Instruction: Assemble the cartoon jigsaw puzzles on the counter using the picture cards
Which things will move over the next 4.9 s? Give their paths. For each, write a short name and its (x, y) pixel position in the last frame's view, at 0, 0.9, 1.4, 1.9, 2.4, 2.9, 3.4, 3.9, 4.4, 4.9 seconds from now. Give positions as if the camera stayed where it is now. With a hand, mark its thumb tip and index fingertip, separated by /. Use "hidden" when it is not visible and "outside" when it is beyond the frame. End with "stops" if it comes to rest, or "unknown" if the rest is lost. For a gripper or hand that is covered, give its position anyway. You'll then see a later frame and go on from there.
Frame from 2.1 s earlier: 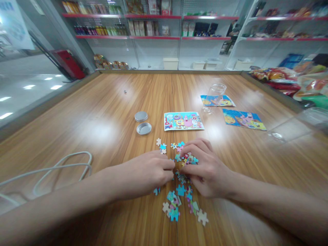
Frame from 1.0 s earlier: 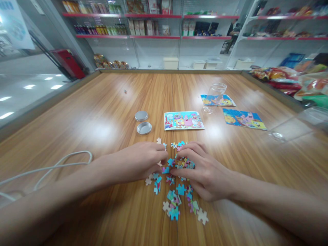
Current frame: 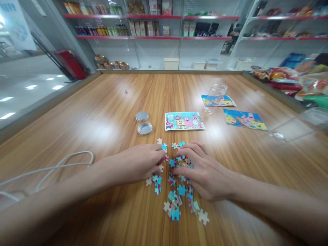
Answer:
left hand: (161, 168)/(162, 166) (162, 171)/(161, 169) (166, 165)/(165, 169) (155, 158)/(155, 159) (154, 152)/(155, 156) (154, 152)/(151, 157) (152, 156)/(146, 156) (156, 143)/(153, 145) (158, 139)/(156, 140) (167, 152)/(161, 153)

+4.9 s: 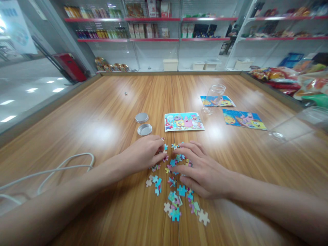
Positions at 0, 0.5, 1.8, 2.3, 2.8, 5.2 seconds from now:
jigsaw piece with beige back: (203, 217) (203, 217) (202, 218) (202, 213) (202, 208) hidden
left hand: (167, 153)/(161, 154) (152, 146)/(146, 151) (149, 172)/(149, 180) (144, 176)/(157, 187) (153, 205)/(156, 207) unknown
right hand: (182, 178)/(173, 170) (183, 178)/(172, 170) (206, 223)/(210, 214) (204, 223)/(210, 223) (209, 214)/(213, 222) (202, 165)/(200, 164)

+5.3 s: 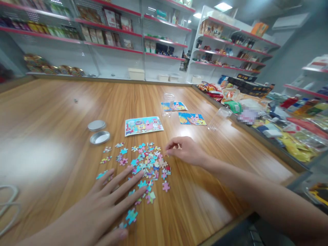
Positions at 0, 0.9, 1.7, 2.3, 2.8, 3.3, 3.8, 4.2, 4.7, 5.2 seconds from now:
right hand: (165, 153)/(165, 153) (167, 160)/(171, 159) (164, 167)/(159, 168) (162, 170)/(161, 170) (160, 171)/(163, 171) (177, 143)/(177, 146) (186, 137)/(182, 132) (177, 139)/(175, 141) (171, 148)/(169, 151) (144, 194)/(140, 156)

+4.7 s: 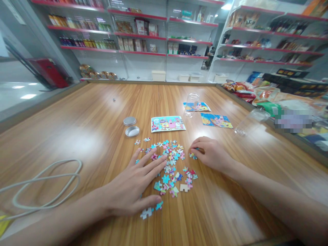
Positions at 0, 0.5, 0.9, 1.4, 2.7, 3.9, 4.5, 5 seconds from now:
pile of jigsaw pieces: (169, 167) (163, 163) (167, 155) (166, 157) (166, 157) (169, 147) (168, 144) (168, 144)
blue and yellow jigsaw piece: hidden hidden hidden hidden hidden (174, 191) (172, 179) (172, 176)
left hand: (159, 200)/(168, 163) (166, 187)/(167, 148) (161, 206)/(165, 153) (160, 145)/(158, 125) (166, 137)/(162, 139) (172, 153)/(175, 141) (172, 182)/(173, 179) (173, 180)/(174, 174)
right hand: (194, 149)/(191, 151) (167, 187)/(164, 151) (180, 141)/(178, 138) (177, 138)/(176, 139) (179, 134)/(178, 134) (171, 161)/(172, 139) (179, 138)/(181, 139) (180, 135)/(179, 132)

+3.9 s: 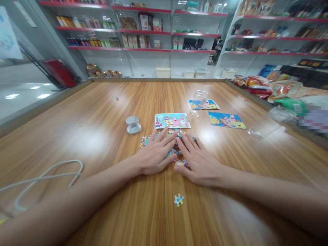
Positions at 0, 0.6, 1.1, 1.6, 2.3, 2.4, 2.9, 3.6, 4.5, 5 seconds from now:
pile of jigsaw pieces: (173, 150) (172, 146) (172, 146) (172, 146) (175, 148) (174, 148) (174, 149) (175, 153) (178, 155) (181, 170)
blue and yellow jigsaw piece: (178, 200) (176, 186) (177, 183) (175, 176) (175, 178) (175, 178) (175, 178) (175, 178) (174, 179) (174, 155)
left hand: (176, 156)/(180, 144) (177, 190)/(178, 186) (178, 188)/(179, 181) (178, 180)/(179, 175) (167, 150)/(173, 144) (164, 143)/(168, 137) (167, 128)/(169, 123) (172, 139)/(180, 131) (178, 156)/(190, 144) (182, 180)/(201, 164)
right hand: (176, 166)/(177, 140) (184, 140)/(186, 140) (185, 137)/(185, 133) (186, 133)/(185, 134) (188, 136)/(188, 138) (189, 138)/(189, 139) (189, 135)/(187, 136) (188, 138)/(186, 138) (175, 182)/(176, 183) (179, 199)/(184, 205)

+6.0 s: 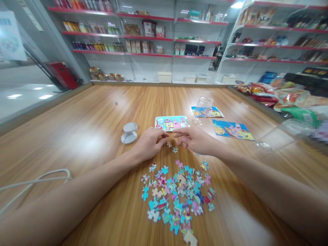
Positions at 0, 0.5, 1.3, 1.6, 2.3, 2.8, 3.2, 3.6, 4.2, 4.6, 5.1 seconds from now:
yellow and turquoise jigsaw piece: (205, 163) (205, 163) (205, 163) (205, 163) (205, 163) (205, 163) (204, 164) (204, 165) (182, 150) stops
left hand: (167, 139)/(169, 138) (164, 138)/(170, 139) (169, 148)/(169, 148) (167, 143)/(172, 141) (168, 147)/(169, 146) (163, 147)/(177, 148) (162, 148)/(178, 149) (161, 145)/(178, 144) (165, 149)/(177, 151) (160, 143)/(173, 147) (163, 147)/(174, 151)
right hand: (181, 141)/(172, 138) (179, 147)/(176, 145) (179, 148)/(178, 146) (177, 147)/(176, 146) (179, 143)/(174, 143) (192, 147)/(188, 151) (204, 173)/(205, 168) (206, 175)/(205, 166) (185, 147)/(185, 151) (183, 153)/(180, 151) (188, 148)/(186, 146)

